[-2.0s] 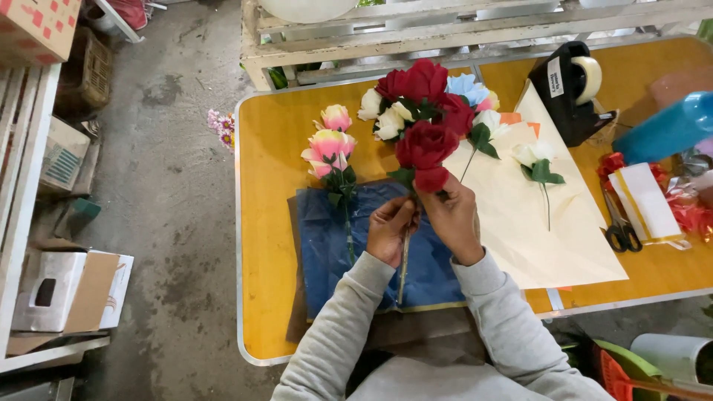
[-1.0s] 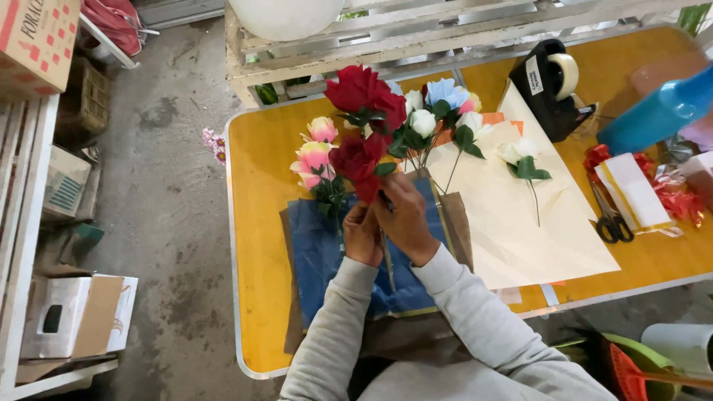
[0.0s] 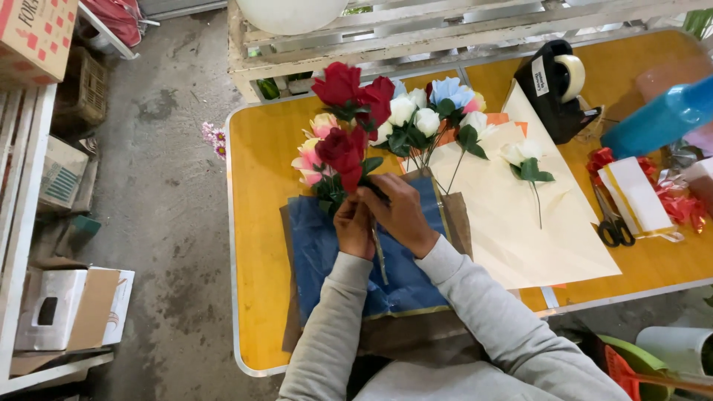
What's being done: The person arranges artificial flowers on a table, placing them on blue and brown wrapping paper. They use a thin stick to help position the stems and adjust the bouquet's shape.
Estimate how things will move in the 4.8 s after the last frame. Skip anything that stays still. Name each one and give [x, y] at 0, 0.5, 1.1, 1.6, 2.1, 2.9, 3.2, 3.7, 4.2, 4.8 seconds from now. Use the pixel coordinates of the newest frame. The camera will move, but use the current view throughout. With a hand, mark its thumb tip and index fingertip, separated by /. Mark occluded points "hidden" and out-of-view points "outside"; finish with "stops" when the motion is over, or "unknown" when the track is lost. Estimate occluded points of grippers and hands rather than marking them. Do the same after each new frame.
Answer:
bunch of red artificial roses: [350, 134] [327, 137] [339, 135] [337, 137] [335, 135] [343, 136] [365, 130] [381, 165] [398, 176] [415, 187]
single red rose stem: [378, 92] [378, 92] [378, 92] [378, 92] [378, 92] [480, 105] [498, 161] [536, 176] [527, 194] [516, 177]
left hand: [364, 193]/[369, 197] [350, 191]/[352, 196] [359, 189]/[359, 191] [360, 190]/[360, 192] [359, 188]/[359, 190] [365, 189]/[367, 192] [385, 201]/[389, 206] [416, 230]/[418, 220] [428, 249]/[430, 240] [438, 262]/[444, 250]
right hand: [362, 188]/[363, 181] [386, 147]/[380, 143] [409, 133]/[396, 107] [427, 126]/[418, 117] [407, 132]/[401, 120] [468, 160]/[466, 149] [479, 218]/[471, 207] [467, 231]/[469, 222] [458, 218]/[453, 224] [460, 221]/[466, 233]

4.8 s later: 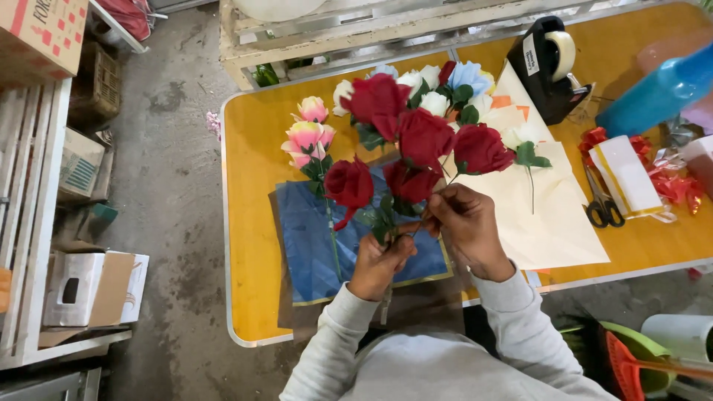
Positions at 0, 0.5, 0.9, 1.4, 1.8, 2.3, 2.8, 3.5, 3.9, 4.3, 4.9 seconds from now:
bunch of red artificial roses: [390, 165] [379, 166] [374, 168] [369, 149] [371, 136] [374, 141] [382, 141] [407, 143] [404, 139] [408, 136] [414, 135]
single red rose stem: [480, 151] [468, 157] [438, 177] [511, 145] [589, 173] [638, 238] [601, 201] [579, 185] [577, 185] [598, 184] [552, 160]
left hand: [411, 237]/[419, 226] [401, 232]/[408, 231] [403, 242]/[410, 242] [397, 212]/[410, 220] [387, 225]/[408, 209] [393, 235]/[399, 221] [394, 237]/[402, 216] [402, 240]/[410, 237] [402, 240]/[407, 227] stops
right hand: [430, 196]/[435, 208] [424, 196]/[422, 204] [424, 206]/[421, 207] [442, 196]/[441, 196] [473, 207]/[476, 199] [498, 220]/[490, 210] [451, 221]/[450, 215] [450, 218]/[444, 219] [449, 213]/[448, 214] [455, 210]/[452, 207] [445, 208]/[443, 206]

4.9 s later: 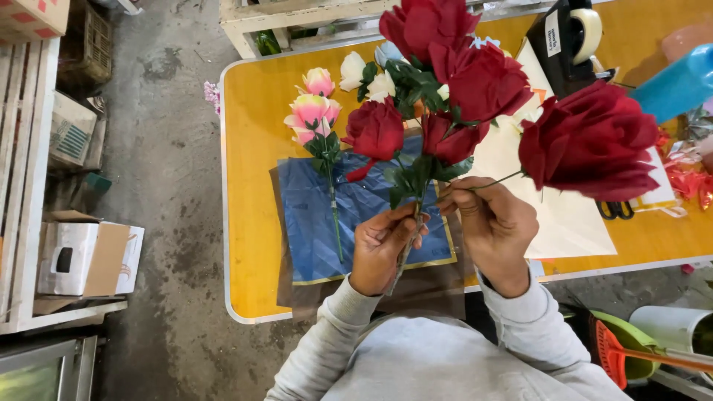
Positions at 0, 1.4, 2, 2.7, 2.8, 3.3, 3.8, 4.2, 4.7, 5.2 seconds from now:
bunch of red artificial roses: [429, 111] [396, 126] [404, 118] [406, 123] [404, 122] [403, 117] [414, 117] [414, 124] [425, 121] [420, 88]
single red rose stem: [585, 143] [439, 94] [426, 113] [477, 91] [472, 92] [453, 104] [448, 113] [439, 120] [435, 128] [478, 73]
left hand: [413, 224]/[415, 207] [408, 223]/[410, 214] [406, 217]/[415, 205] [407, 213]/[411, 208] [405, 211]/[412, 210] [402, 209]/[412, 206] [407, 211]/[417, 208] [410, 217]/[420, 216] [415, 217]/[425, 218] [407, 190]/[417, 186]
right hand: [460, 190]/[458, 188] [419, 186]/[416, 189] [420, 179]/[421, 170] [429, 169]/[427, 165] [424, 167]/[428, 149] [415, 163]/[418, 154] [421, 173]/[427, 169] [420, 178]/[420, 175] [427, 183]/[428, 180] [429, 142]/[433, 143]

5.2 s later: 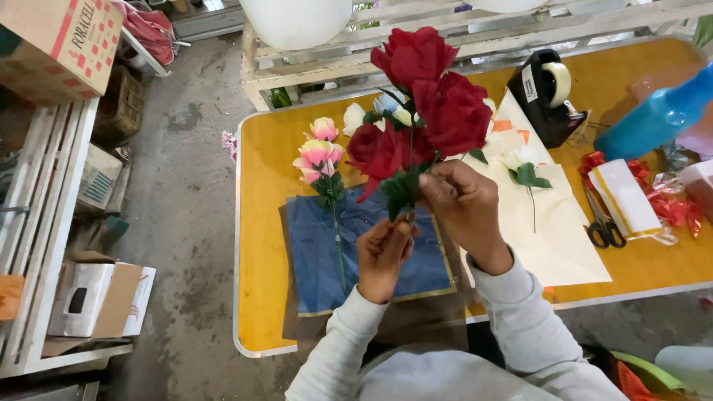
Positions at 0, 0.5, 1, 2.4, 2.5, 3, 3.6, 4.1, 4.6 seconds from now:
bunch of red artificial roses: [410, 134] [407, 140] [407, 134] [394, 134] [391, 138] [403, 147] [370, 180] [385, 181] [413, 179]
single red rose stem: [457, 120] [442, 140] [445, 136] [411, 138] [406, 143] [435, 158] hidden hidden hidden
left hand: [404, 222]/[413, 219] [408, 231]/[417, 226] [402, 225]/[408, 221] [398, 233]/[402, 214] [398, 236]/[403, 220] [394, 235]/[402, 228] [372, 255]/[374, 256] [378, 246]/[378, 233] [384, 246]/[384, 238]
right hand: [420, 179]/[423, 179] [414, 192]/[416, 202] [418, 186]/[410, 190] [407, 188]/[404, 191] [406, 193]/[402, 195] [415, 197]/[412, 194] [397, 224]/[383, 223] [386, 223]/[381, 224] [395, 207]/[392, 205]

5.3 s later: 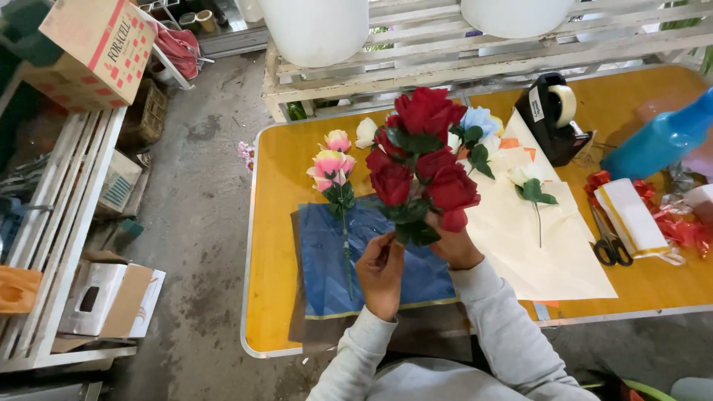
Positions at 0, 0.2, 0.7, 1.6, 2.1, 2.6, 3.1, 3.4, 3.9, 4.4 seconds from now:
bunch of red artificial roses: [418, 169] [423, 173] [402, 181] [395, 163] [383, 164] [389, 160] [354, 154] [355, 132] [366, 129] [369, 127]
left hand: [396, 239]/[400, 235] [398, 236]/[402, 234] [386, 242]/[388, 241] [386, 244]/[382, 233] [390, 229]/[386, 213] [396, 232]/[390, 214] [377, 225]/[373, 205] [370, 206]/[368, 185] stops
right hand: [408, 204]/[406, 199] [410, 205]/[409, 199] [401, 213]/[401, 206] [411, 250]/[406, 239] [418, 277]/[412, 271] [419, 279]/[413, 276] [425, 275]/[417, 274] [412, 281]/[407, 278] [451, 141]/[463, 139] [464, 155]/[464, 150]

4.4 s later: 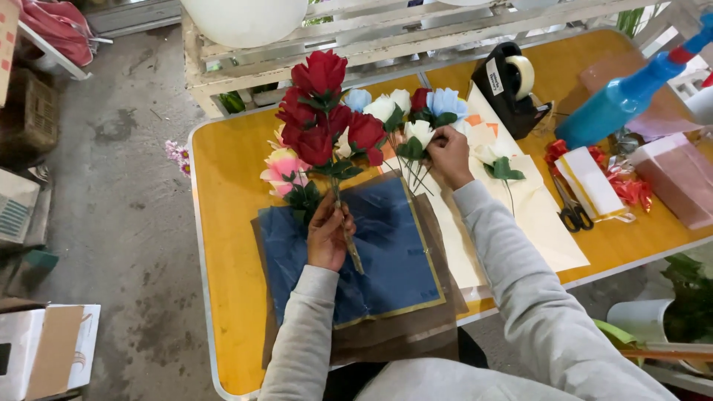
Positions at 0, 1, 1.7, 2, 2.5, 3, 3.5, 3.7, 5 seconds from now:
bunch of red artificial roses: [326, 126] [325, 130] [335, 126] [348, 119] [368, 138] [372, 133] [347, 127] [329, 124] [346, 179]
red rose stem with leaves: [420, 101] [420, 101] [505, 125] [507, 167] [501, 209] [506, 210] [466, 156] [435, 147] [436, 136]
light blue artificial rose: [446, 106] [485, 98] [490, 105] stops
white rose stem with leaves: [458, 129] [488, 130] [493, 136] stops
left hand: [340, 211]/[334, 191] [341, 207]/[336, 192] [331, 205]/[335, 189] [353, 211]/[358, 195] [361, 234]/[367, 217] [363, 232]/[369, 213] [352, 221]/[350, 203] [340, 220]/[344, 206] [359, 239]/[364, 236]
right hand: [429, 144]/[428, 138] [436, 140]/[438, 140] [469, 179]/[471, 172] [440, 215]/[447, 206] [386, 203]/[383, 198] [395, 198]/[388, 198] [378, 198]/[383, 183] [395, 210]/[395, 187] [410, 203]/[403, 196]

